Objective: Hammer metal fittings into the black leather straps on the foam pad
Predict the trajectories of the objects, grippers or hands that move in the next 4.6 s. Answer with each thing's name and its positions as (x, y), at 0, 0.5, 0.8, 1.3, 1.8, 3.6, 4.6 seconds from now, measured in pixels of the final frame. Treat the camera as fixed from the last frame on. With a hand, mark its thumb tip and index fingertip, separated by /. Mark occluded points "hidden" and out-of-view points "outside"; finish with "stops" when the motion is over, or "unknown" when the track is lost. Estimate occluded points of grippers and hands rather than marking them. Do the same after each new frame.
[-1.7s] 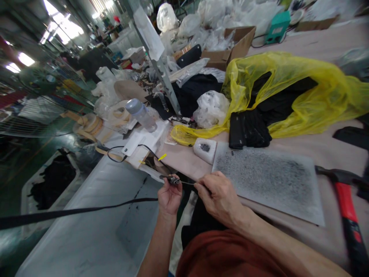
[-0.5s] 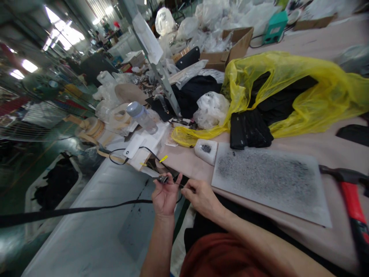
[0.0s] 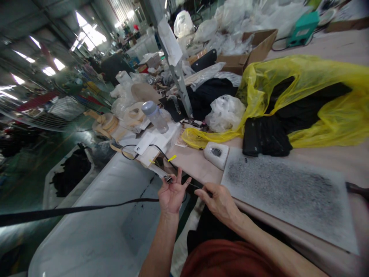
dark metal punch tool: (167, 178) (172, 179) (176, 177) (186, 176) (183, 176) (219, 132) (246, 146)
thin metal pin: (196, 187) (214, 159) (223, 145) (232, 146) hidden hidden hidden
left hand: (169, 177)/(167, 178) (173, 179)/(172, 176) (179, 176)/(178, 175) (190, 175)/(188, 174) (187, 174)/(186, 174) (222, 162)/(206, 145) (217, 147)/(221, 149)
right hand: (197, 190)/(204, 200) (216, 173)/(210, 170) (230, 149)/(225, 148) (238, 147)/(233, 150) (218, 147)/(215, 149) (212, 121)/(219, 131) (255, 131)/(258, 145)

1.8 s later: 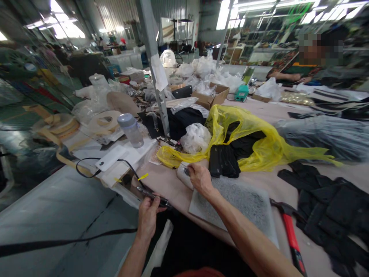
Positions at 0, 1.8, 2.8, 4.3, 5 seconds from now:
dark metal punch tool: (155, 198) (193, 155) (214, 169) (228, 174) (229, 171)
left hand: (159, 196)/(158, 196) (193, 182)/(180, 164) (190, 167)/(193, 170) (190, 169)/(192, 171) (180, 174)/(182, 176)
right hand: (191, 168)/(188, 170) (189, 144)/(194, 154) (220, 157)/(222, 169) (238, 160)/(238, 173) (237, 156)/(239, 169)

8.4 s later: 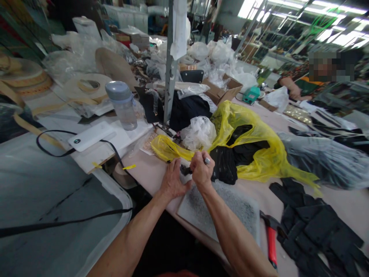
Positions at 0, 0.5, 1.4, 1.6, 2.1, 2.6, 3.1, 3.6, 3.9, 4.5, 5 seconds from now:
dark metal punch tool: (197, 166) (194, 163) (204, 160) (194, 167) (207, 161) (244, 200) (282, 255) (271, 250) (220, 198) (210, 195) (213, 197)
black leather strap: hidden hidden hidden hidden hidden hidden hidden hidden (246, 167) (244, 166) (237, 221)
left hand: (191, 181)/(181, 158) (191, 181)/(182, 158) (191, 182)/(181, 159) (191, 181)/(182, 159) (191, 181)/(182, 158) (182, 171)/(176, 173) (240, 228)/(233, 214) (265, 255)/(262, 250) (230, 204)/(222, 198) (218, 201)/(214, 194) (223, 207)/(218, 198)
right hand: (202, 151)/(201, 161) (195, 152)/(196, 160) (198, 149)/(200, 163) (191, 157)/(195, 169) (211, 148)/(210, 162) (274, 190)/(266, 206) (310, 228)/(297, 242) (314, 232)/(275, 216) (235, 182)/(230, 184) (233, 174)/(232, 178) (238, 242)/(238, 222)

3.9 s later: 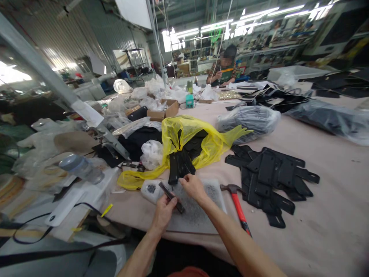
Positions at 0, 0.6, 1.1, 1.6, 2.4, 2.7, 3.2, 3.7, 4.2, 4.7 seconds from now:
dark metal punch tool: (171, 198) (169, 199) (171, 199) (172, 194) (172, 195) (166, 197) (175, 194) (176, 193) (177, 191) (170, 184)
black leather strap: (186, 163) (184, 163) (195, 207) (194, 211) (192, 208) (193, 209) (193, 208) (194, 208) (194, 208) (190, 220)
left hand: (177, 197)/(176, 197) (174, 200)/(174, 197) (179, 203)/(178, 198) (178, 197)/(178, 193) (177, 202)/(179, 194) (175, 208)/(177, 198) (183, 200)/(180, 194) (185, 199)/(183, 196) (184, 200)/(186, 197) (179, 187)/(180, 187)
right hand: (181, 178)/(183, 181) (180, 173)/(181, 176) (199, 224)/(201, 207) (200, 224)/(201, 213) (194, 220)/(193, 205) (194, 220)/(193, 205) (195, 219)/(193, 205) (188, 240)/(191, 203) (187, 241)/(191, 203) (197, 248)/(186, 222)

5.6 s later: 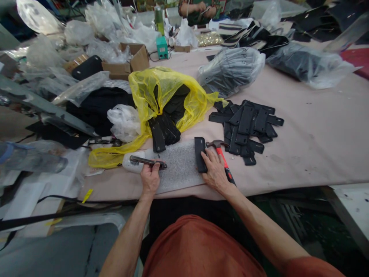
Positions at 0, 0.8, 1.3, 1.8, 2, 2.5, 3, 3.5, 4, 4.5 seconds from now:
dark metal punch tool: (148, 162) (140, 171) (139, 186) (148, 161) (146, 163) (144, 163) (143, 164) (143, 164) (139, 164) (138, 164)
black leather strap: (201, 155) (199, 151) (192, 148) (176, 166) (181, 161) (169, 164) (168, 164) (168, 164) (168, 164) (161, 168)
left hand: (159, 162)/(159, 161) (151, 171)/(151, 169) (150, 185)/(151, 184) (157, 162)/(158, 161) (155, 163)/(156, 162) (154, 162)/(155, 162) (152, 163)/(152, 163) (152, 163)/(153, 163) (149, 163)/(149, 163) (148, 164)/(149, 163)
right hand: (203, 168)/(202, 153) (207, 167)/(204, 151) (197, 161)/(190, 150) (184, 185)/(177, 165) (191, 173)/(191, 152) (174, 173)/(172, 153) (179, 172)/(184, 153) (197, 162)/(205, 149) (202, 168)/(203, 150) (157, 188)/(156, 163)

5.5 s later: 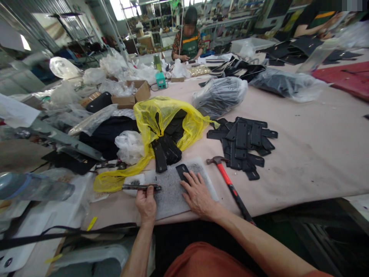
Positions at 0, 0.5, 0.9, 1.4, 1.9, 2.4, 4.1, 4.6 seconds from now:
dark metal punch tool: (142, 188) (151, 180) (174, 163) (177, 166) (178, 166) (183, 166) stops
red and black claw hammer: (230, 185) (230, 185) (230, 185) (230, 185) (230, 185) (230, 185) (219, 164) (228, 161)
left hand: (151, 185)/(152, 185) (160, 179)/(160, 179) (181, 165)/(181, 164) (185, 168)/(185, 166) (185, 168)/(185, 166) stops
right hand: (183, 193)/(179, 183) (182, 201)/(181, 184) (182, 201)/(184, 182) (181, 200)/(184, 181) (181, 200)/(184, 181) (181, 200)/(184, 182) (226, 159)/(233, 167) (224, 164)/(231, 170)

